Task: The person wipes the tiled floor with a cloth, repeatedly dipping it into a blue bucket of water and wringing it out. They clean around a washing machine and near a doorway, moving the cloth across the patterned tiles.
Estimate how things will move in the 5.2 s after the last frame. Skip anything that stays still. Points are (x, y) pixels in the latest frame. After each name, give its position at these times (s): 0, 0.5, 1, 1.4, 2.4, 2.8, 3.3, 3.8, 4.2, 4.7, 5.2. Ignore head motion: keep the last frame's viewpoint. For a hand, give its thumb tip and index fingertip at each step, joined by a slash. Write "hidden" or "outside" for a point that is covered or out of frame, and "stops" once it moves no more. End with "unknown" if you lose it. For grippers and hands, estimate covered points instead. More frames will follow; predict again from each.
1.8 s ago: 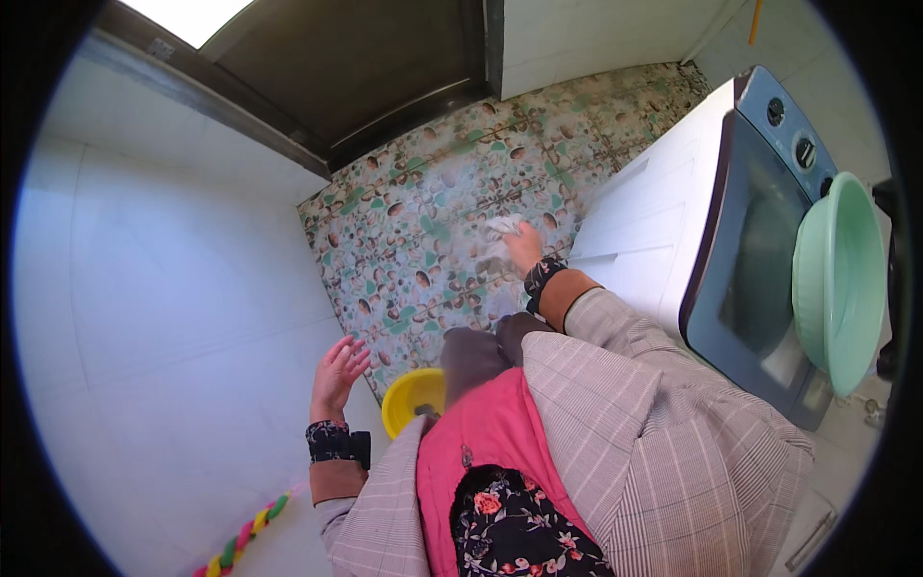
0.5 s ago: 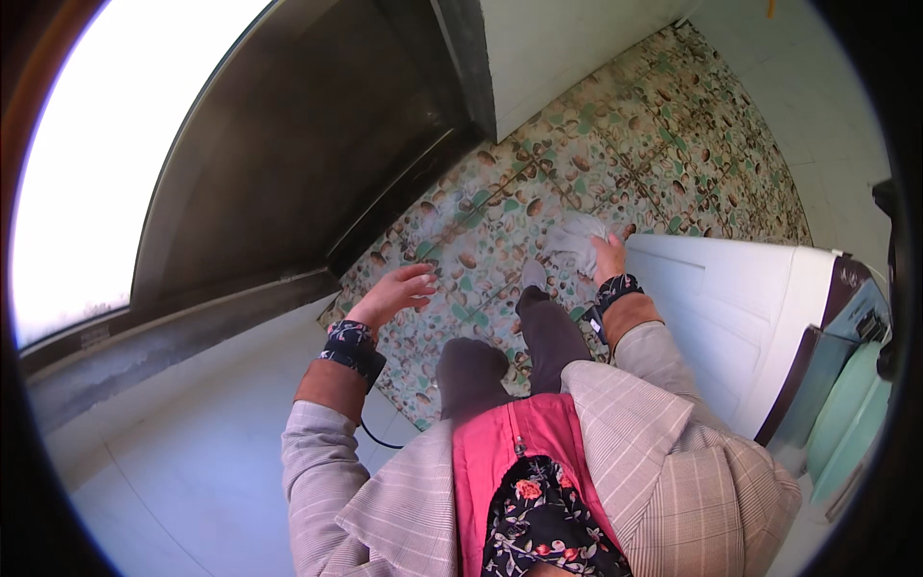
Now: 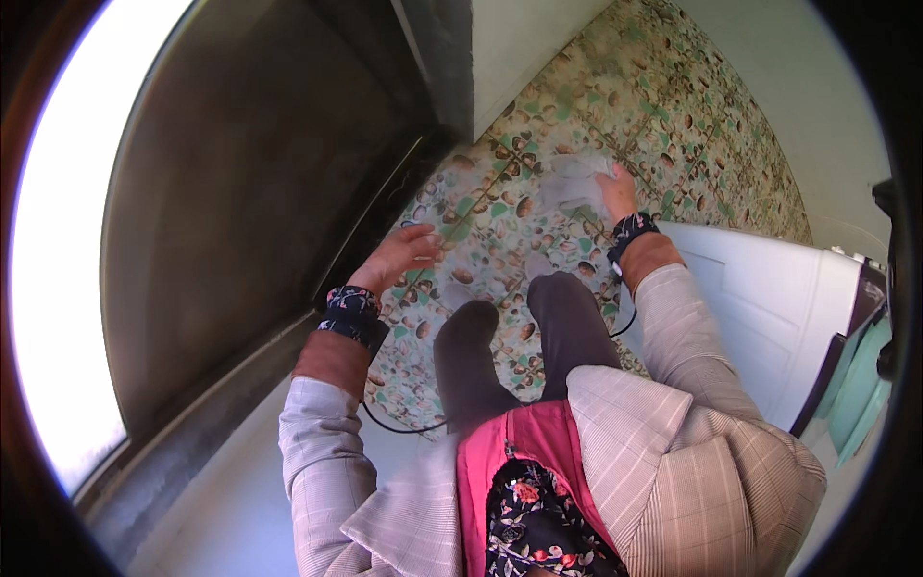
gray cleaning cloth: (577, 182) (530, 148) (477, 140) (475, 136) (476, 135) (474, 135) (473, 139) (475, 140) (470, 149) stops
left hand: (434, 239)/(434, 231) (428, 194)/(428, 193) (423, 211)/(424, 211) (427, 213)/(429, 213) (429, 210)/(431, 208) stops
right hand: (592, 172)/(602, 163) (534, 141)/(537, 136) (475, 129)/(474, 129) (474, 123)/(474, 122) (474, 122)/(474, 121) (476, 120)/(475, 121) (475, 121)/(473, 123) (476, 126)/(480, 124) (471, 137)/(475, 136) (470, 134)/(470, 133) (467, 133)/(467, 133)

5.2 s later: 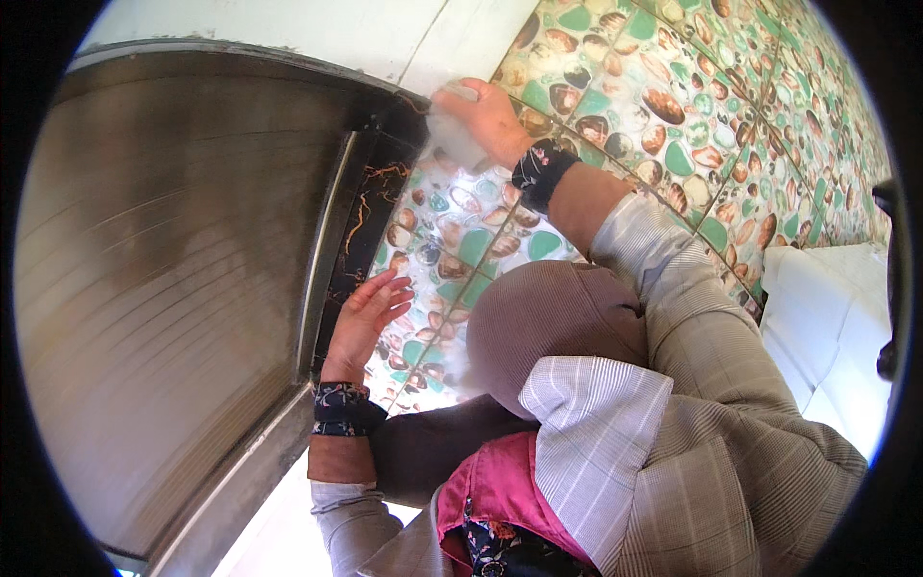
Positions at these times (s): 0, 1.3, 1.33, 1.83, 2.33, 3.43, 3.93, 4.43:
gray cleaning cloth: (451, 127) (480, 83) (482, 80) (513, 41) (525, 2) (411, 154) (315, 338) (379, 342)
left hand: (386, 287)/(396, 273) (382, 293)/(392, 277) (382, 293)/(392, 276) (381, 288)/(390, 274) (378, 288)/(387, 276) (379, 269)/(393, 250) (298, 364)/(299, 340) (398, 354)/(385, 334)
right hand: (437, 99)/(443, 97) (488, 76)/(496, 55) (488, 71)/(497, 49) (522, 20)/outside outside (419, 162)/(402, 137) (451, 171)/(441, 171) (421, 158)/(416, 144)

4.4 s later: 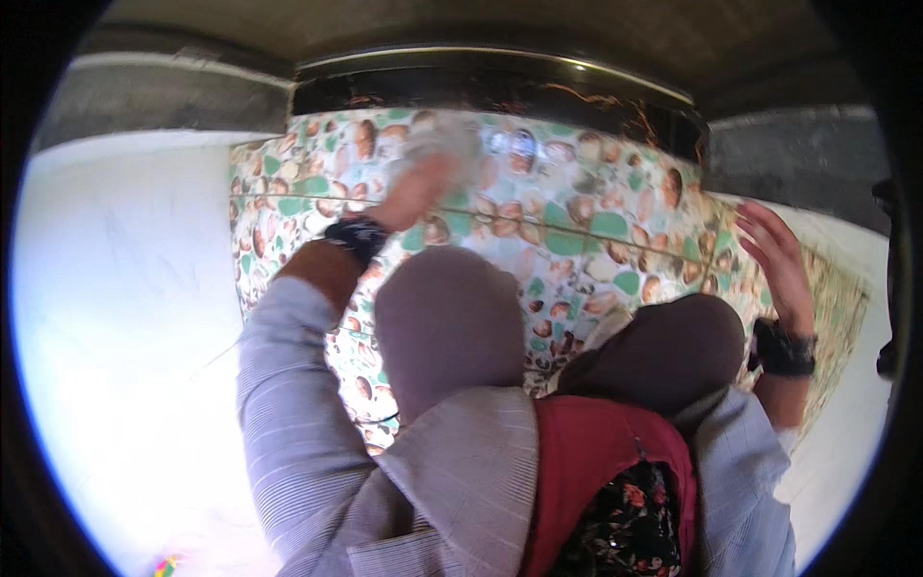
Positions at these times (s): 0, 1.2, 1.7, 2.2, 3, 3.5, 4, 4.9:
gray cleaning cloth: (444, 154) (294, 229) (272, 217) (278, 177) (275, 160) (274, 159) (291, 157) (241, 204)
left hand: (445, 184)/(454, 156) (285, 247)/(269, 242) (266, 211)/(255, 213) (298, 173)/(294, 160) (301, 163)/(288, 143) (292, 157)/(287, 151) (272, 153)/(275, 152) (250, 203)/(240, 194)
right hand: (758, 226)/(746, 204) (471, 186)/(484, 175) (486, 205)/(486, 190) (463, 214)/(460, 198) (454, 215)/(451, 203) (454, 222)/(448, 204) (478, 236)/(473, 214) (476, 230)/(470, 212)

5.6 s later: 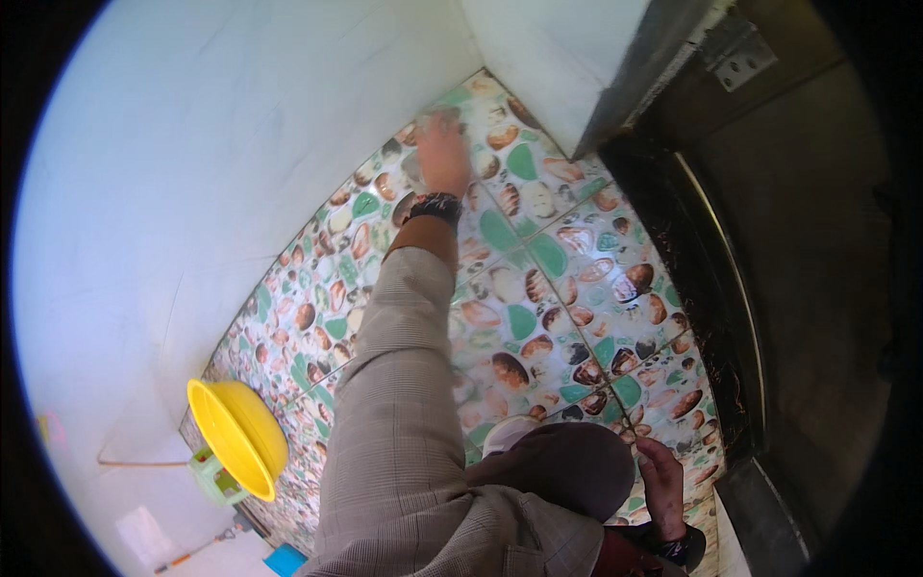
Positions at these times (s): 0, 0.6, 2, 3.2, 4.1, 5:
gray cleaning cloth: (437, 133) (450, 138) (551, 184) (508, 182) (480, 146) (516, 143)
left hand: (460, 143)/(453, 120) (490, 126)/(491, 106) (590, 193)/(601, 169) (533, 181)/(536, 161) (515, 167)/(505, 150) (517, 156)/(523, 143)
right hand: (641, 462)/(640, 444) (639, 458)/(639, 439) (620, 481)/(626, 461) (636, 482)/(640, 461) (628, 475)/(626, 456) (628, 454)/(630, 434)

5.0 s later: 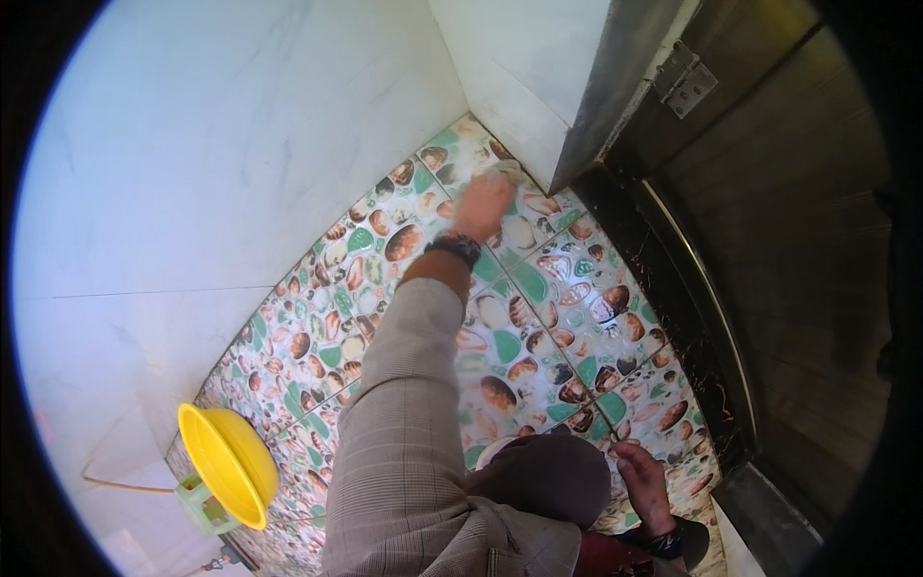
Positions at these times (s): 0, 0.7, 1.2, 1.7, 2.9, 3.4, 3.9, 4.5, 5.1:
gray cleaning cloth: (498, 182) (448, 132) (401, 187) (313, 241) (430, 158) (434, 179) (495, 334) (492, 365) (379, 504)
left hand: (499, 194)/(505, 181) (460, 141)/(457, 126) (411, 214)/(415, 198) (324, 231)/(314, 228) (430, 162)/(421, 158) (447, 201)/(450, 189) (493, 361)/(509, 347) (502, 378)/(514, 364) (363, 495)/(368, 464)
right hand: (618, 464)/(618, 445) (622, 474)/(619, 461) (612, 449)/(608, 433) (612, 451)/(608, 438) (616, 481)/(615, 467) (612, 477)/(610, 460) (621, 500)/(619, 482) (614, 546)/(606, 539) outside

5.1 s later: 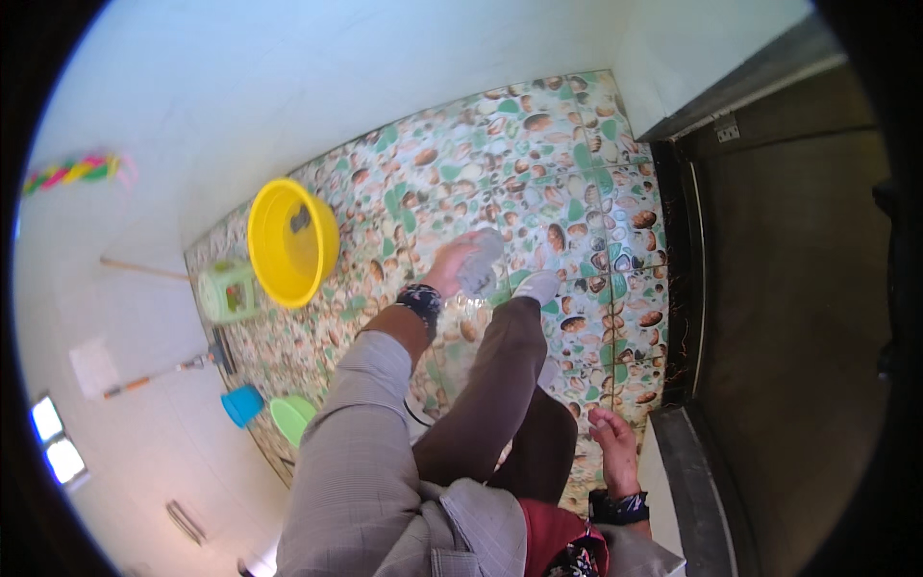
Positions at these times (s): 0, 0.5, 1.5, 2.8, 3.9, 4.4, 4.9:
gray cleaning cloth: (480, 260) (328, 339) (207, 322) (389, 297) (597, 244) (598, 214) (605, 228)
left hand: (478, 247)/(484, 231) (307, 330)/(318, 321) (212, 336)/(203, 322) (325, 226)/(347, 246) (469, 110)/(470, 113) (475, 99)/(475, 101) (476, 92)/(481, 99)
right hand: (599, 421)/(595, 411) (549, 442)/(547, 427) (248, 324)/(261, 318) (377, 291)/(394, 256) (593, 245)/(606, 239) (585, 218)/(607, 207) (589, 233)/(616, 223)

